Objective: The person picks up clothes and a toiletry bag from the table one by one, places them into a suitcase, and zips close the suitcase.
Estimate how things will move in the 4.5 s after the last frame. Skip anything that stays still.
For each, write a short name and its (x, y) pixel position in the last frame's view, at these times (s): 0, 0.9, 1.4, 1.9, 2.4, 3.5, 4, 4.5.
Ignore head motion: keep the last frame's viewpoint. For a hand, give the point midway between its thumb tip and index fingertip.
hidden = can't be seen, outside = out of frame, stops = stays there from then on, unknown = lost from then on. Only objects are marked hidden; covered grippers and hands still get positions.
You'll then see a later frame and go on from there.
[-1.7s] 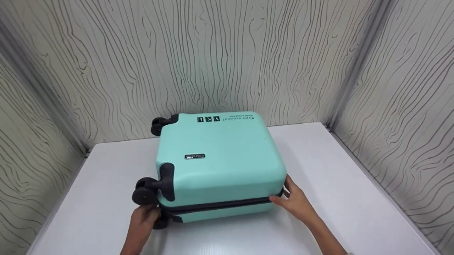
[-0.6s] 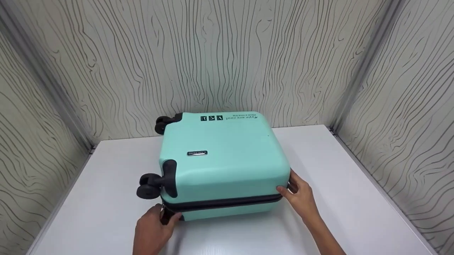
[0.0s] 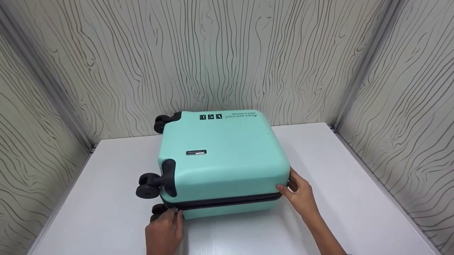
left hand: (184, 223) (213, 223) (223, 221) (255, 219) (285, 216) (185, 218) (177, 205) unknown

